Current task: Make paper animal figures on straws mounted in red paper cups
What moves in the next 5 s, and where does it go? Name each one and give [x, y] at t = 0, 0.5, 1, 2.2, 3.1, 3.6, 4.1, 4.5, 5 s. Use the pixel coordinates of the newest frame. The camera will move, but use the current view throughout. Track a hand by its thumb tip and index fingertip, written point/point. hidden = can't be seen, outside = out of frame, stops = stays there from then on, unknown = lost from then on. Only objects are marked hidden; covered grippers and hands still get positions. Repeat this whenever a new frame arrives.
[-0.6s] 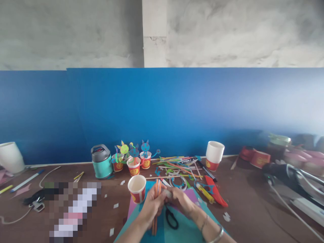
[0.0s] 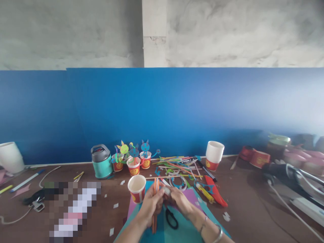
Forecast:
orange straw bundle: [155, 205] [154, 202] [154, 202] [154, 202] [158, 207] [160, 209] stops
clear tape roll: [167, 192] [166, 187] [169, 189] [170, 186] [171, 179] stops
right hand: [167, 196]/[164, 198] [166, 187]/[165, 193] [166, 192]/[165, 192] [169, 189]/[164, 189] [169, 175]/[168, 175] [167, 184]/[166, 173] stops

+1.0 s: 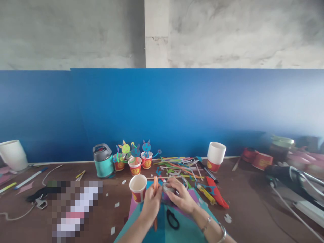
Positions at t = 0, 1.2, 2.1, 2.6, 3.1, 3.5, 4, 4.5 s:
orange straw bundle: [155, 202] [155, 203] [159, 207] [161, 209] stops
clear tape roll: [170, 189] [171, 186] [172, 179] stops
right hand: [167, 192]/[166, 193] [170, 190]/[165, 189] [170, 176]/[169, 176] [168, 184]/[167, 173] [168, 185]/[167, 174] stops

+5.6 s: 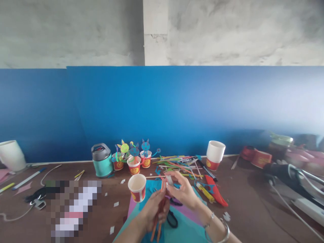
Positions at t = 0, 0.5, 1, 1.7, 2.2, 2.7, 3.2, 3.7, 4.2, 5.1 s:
clear tape roll: [169, 180] [172, 180] [172, 185] [172, 186] [172, 185] [174, 187] [173, 189] [168, 183] [169, 179] [173, 180]
left hand: [167, 185]/[171, 196] [164, 184]/[168, 193] [167, 183]/[167, 196] [167, 186]/[167, 198] [169, 187]/[170, 200] [171, 191]/[174, 206] [163, 189]/[169, 179] [159, 183]/[164, 179] [159, 182]/[163, 175] [163, 181]/[164, 179]
right hand: [167, 186]/[165, 176] [170, 178]/[169, 181] [167, 185]/[167, 191] [164, 183]/[167, 193] [164, 185]/[164, 190] [167, 187]/[168, 192] [169, 176]/[170, 185] [168, 173]/[166, 177] [164, 181]/[164, 175] [167, 176]/[168, 174]

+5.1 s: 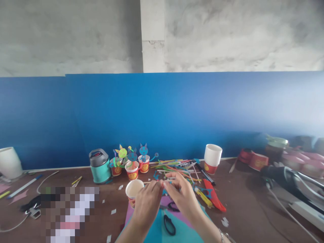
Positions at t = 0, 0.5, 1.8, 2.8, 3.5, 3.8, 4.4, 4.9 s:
orange straw bundle: hidden [159, 183] [154, 192] [155, 202] [149, 203] [148, 204] [153, 194] [156, 185]
left hand: [160, 186]/[162, 184] [158, 182]/[159, 188] [159, 176]/[159, 188] [164, 180]/[161, 188] [162, 177]/[160, 189] [160, 177]/[159, 188] [166, 184]/[165, 192] [160, 180]/[161, 190]
right hand: [164, 182]/[165, 179] [164, 187]/[162, 182] [165, 187]/[162, 177] [167, 185]/[162, 182] [168, 188]/[162, 179] [168, 186]/[163, 177] [168, 187]/[163, 178] [161, 187]/[162, 181]

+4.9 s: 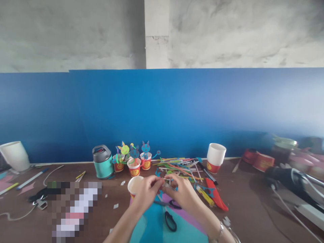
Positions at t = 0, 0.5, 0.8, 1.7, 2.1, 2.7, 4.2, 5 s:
orange straw bundle: [158, 182] [152, 181] [151, 182] [154, 183] [156, 183] [157, 184] [146, 177] [164, 191]
clear tape roll: [168, 183] [157, 191] [157, 194] [159, 197] [160, 197] [163, 197] [162, 200] [162, 200]
black-handled scissors: [170, 212] [172, 211] [178, 202] [179, 193] [182, 193] [186, 194] [171, 207] [174, 203]
left hand: [162, 178]/[162, 188] [156, 181]/[156, 185] [154, 183]/[156, 186] [158, 185]/[162, 189] [159, 184]/[163, 189] [163, 185]/[166, 190] [150, 163]/[156, 165] [169, 180]/[169, 175]
right hand: [163, 184]/[164, 178] [178, 214]/[168, 203] [185, 205]/[174, 201] [184, 199]/[174, 198] [189, 199]/[176, 197] [189, 202]/[179, 195] [174, 209]/[170, 198] [171, 168]/[169, 175]

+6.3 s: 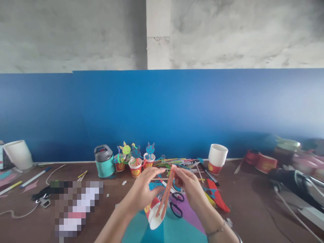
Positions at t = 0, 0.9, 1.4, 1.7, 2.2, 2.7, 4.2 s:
orange straw bundle: [167, 190] [169, 197] [168, 180] [166, 179] [163, 175] [166, 189] [179, 173]
red paper cup: [154, 212] [154, 212] [154, 212] [154, 212] [154, 212] [154, 212] [158, 205]
left hand: [160, 185]/[164, 170] [170, 188]/[172, 180] [164, 174]/[168, 175] [164, 172]/[166, 176] [162, 171]/[164, 181] [173, 190]/[170, 201] [154, 216]/[162, 193]
right hand: [175, 167]/[173, 176] [172, 170]/[170, 176] [169, 175]/[166, 172] [166, 179]/[161, 173] [175, 176]/[173, 169] [165, 187]/[165, 194] [178, 169]/[175, 167]

